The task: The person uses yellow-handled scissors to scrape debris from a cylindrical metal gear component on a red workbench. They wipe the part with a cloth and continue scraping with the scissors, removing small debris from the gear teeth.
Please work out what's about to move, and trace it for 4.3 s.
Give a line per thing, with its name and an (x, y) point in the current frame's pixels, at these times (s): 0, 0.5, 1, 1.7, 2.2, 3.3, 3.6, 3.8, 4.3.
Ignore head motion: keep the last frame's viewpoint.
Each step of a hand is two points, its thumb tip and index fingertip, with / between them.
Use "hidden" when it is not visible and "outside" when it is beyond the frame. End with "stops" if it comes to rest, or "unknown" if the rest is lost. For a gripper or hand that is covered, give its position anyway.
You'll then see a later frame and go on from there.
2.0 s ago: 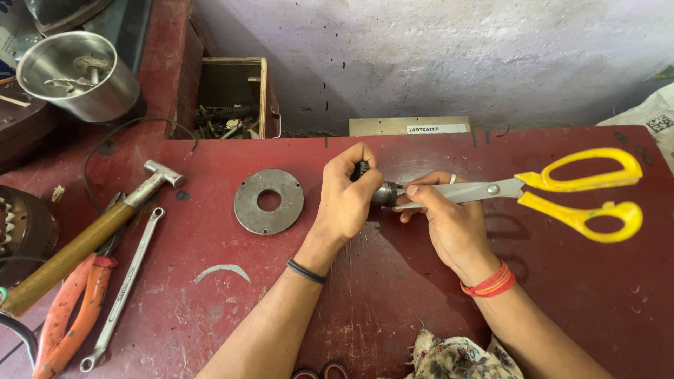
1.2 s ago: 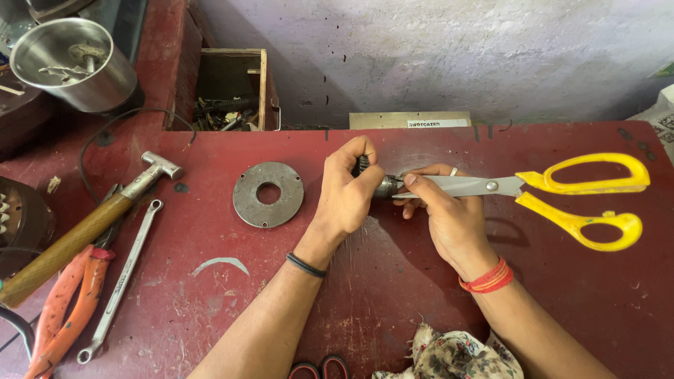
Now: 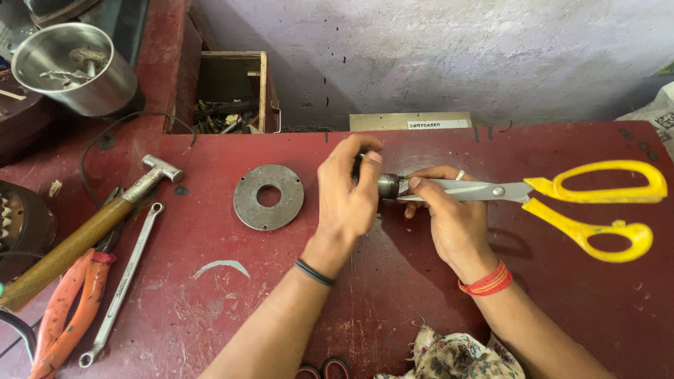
left hand: (372, 152)/(376, 146) (370, 159)/(376, 122) (377, 157)/(387, 158) (382, 154)/(396, 156) (343, 132)/(388, 125) (386, 176)/(402, 159) (385, 174)/(398, 163) (385, 175)/(398, 165) (385, 174)/(394, 168)

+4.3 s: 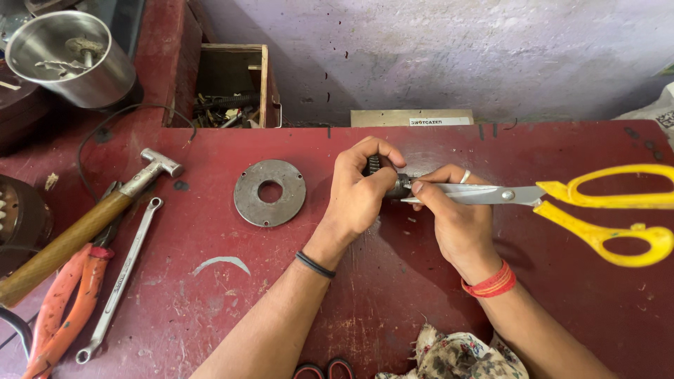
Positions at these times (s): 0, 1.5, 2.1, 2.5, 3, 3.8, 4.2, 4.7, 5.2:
left hand: (388, 172)/(398, 165) (390, 174)/(390, 171) (385, 171)/(387, 170) (388, 174)/(388, 170) (394, 152)/(391, 136) (377, 166)/(383, 169) (387, 173)/(373, 175) (383, 169)/(373, 173) (388, 173)/(378, 174)
right hand: (418, 185)/(420, 186) (424, 184)/(427, 188) (424, 184)/(426, 186) (423, 183)/(426, 185) (434, 175)/(435, 176) (424, 179)/(422, 180) (422, 180)/(423, 184) (427, 181)/(427, 181) (425, 185)/(425, 187)

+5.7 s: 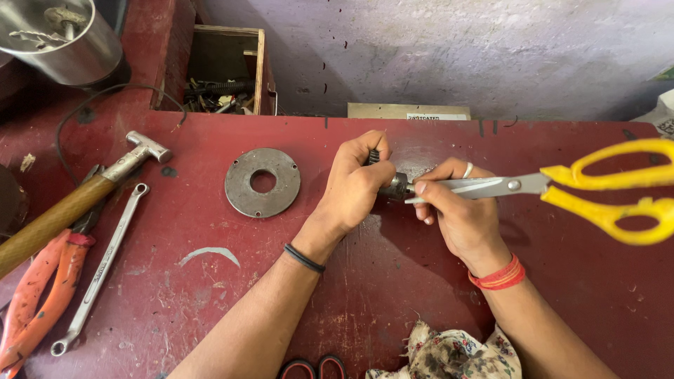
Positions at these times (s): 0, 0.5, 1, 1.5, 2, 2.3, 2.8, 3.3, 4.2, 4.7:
yellow-handled scissors: (546, 183) (542, 193) (543, 199) (546, 226) (556, 207) (531, 223) (537, 206) (548, 194) (543, 195) (539, 194)
right hand: (422, 183)/(424, 187) (421, 183)/(422, 186) (413, 189)/(414, 192) (437, 169)/(440, 155) (434, 171)/(436, 169) (421, 186)/(418, 170) (421, 182)/(417, 174) (420, 180)/(417, 177) (425, 175)/(420, 172) (419, 180)/(415, 180)

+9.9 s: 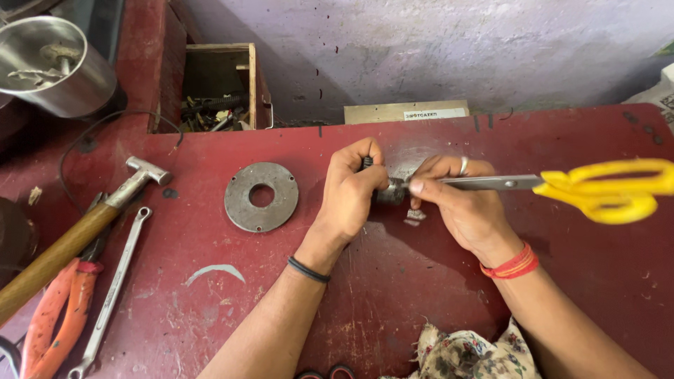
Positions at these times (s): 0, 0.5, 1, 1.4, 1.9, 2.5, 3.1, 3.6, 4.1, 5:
yellow-handled scissors: (539, 183) (541, 187) (536, 183) (536, 188) (535, 190) (535, 180) (534, 194) (531, 192) (538, 180) (557, 230)
left hand: (382, 173)/(375, 177) (383, 171)/(374, 176) (379, 174)/(372, 175) (375, 174)/(368, 174) (377, 171)/(372, 176) (378, 173)/(371, 177) (381, 173)/(372, 178) (376, 169)/(369, 174) (369, 164)/(365, 170) (377, 173)/(376, 170)
right hand: (417, 186)/(419, 189) (419, 181)/(420, 184) (420, 178)/(419, 181) (418, 187)/(421, 189) (415, 187)/(416, 189) (412, 194)/(419, 197) (414, 189)/(416, 191) (409, 191)/(413, 193) (418, 196)/(419, 193) (583, 299)/(584, 278)

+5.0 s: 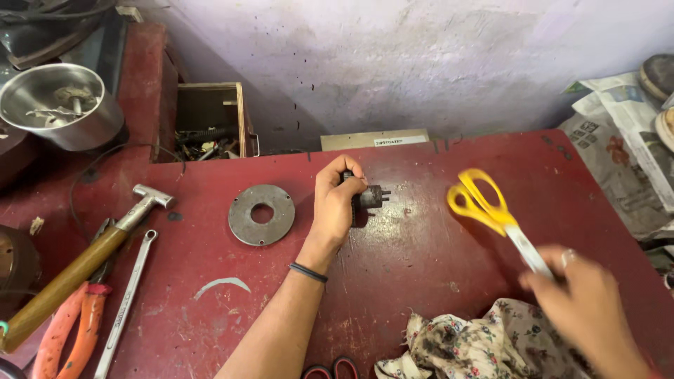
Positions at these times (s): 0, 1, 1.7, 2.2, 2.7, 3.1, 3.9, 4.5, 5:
yellow-handled scissors: (508, 224) (507, 267) stops
dark metal gear with cylindrical hub: (362, 196) (357, 185) (357, 193) (357, 187) (362, 206) (375, 273) (378, 267) stops
floral cloth rag: (482, 345) (393, 250) (395, 214) (415, 201) (423, 217) (461, 284) (474, 292) (441, 272) (433, 264)
left hand: (360, 182)/(360, 180) (365, 183)/(357, 174) (351, 183)/(354, 166) (339, 189)/(340, 162) (335, 208)/(344, 185) (347, 259)/(350, 225) (374, 275)/(429, 264) (373, 279)/(420, 273) (377, 274)/(397, 256)
right hand: (531, 276)/(530, 260) (377, 201)/(382, 194) (395, 176)/(394, 163) (473, 153)/(444, 149) (546, 158)/(446, 148) (501, 226)/(493, 219) (410, 316)/(425, 299) (392, 324)/(405, 279) (392, 254)/(418, 211)

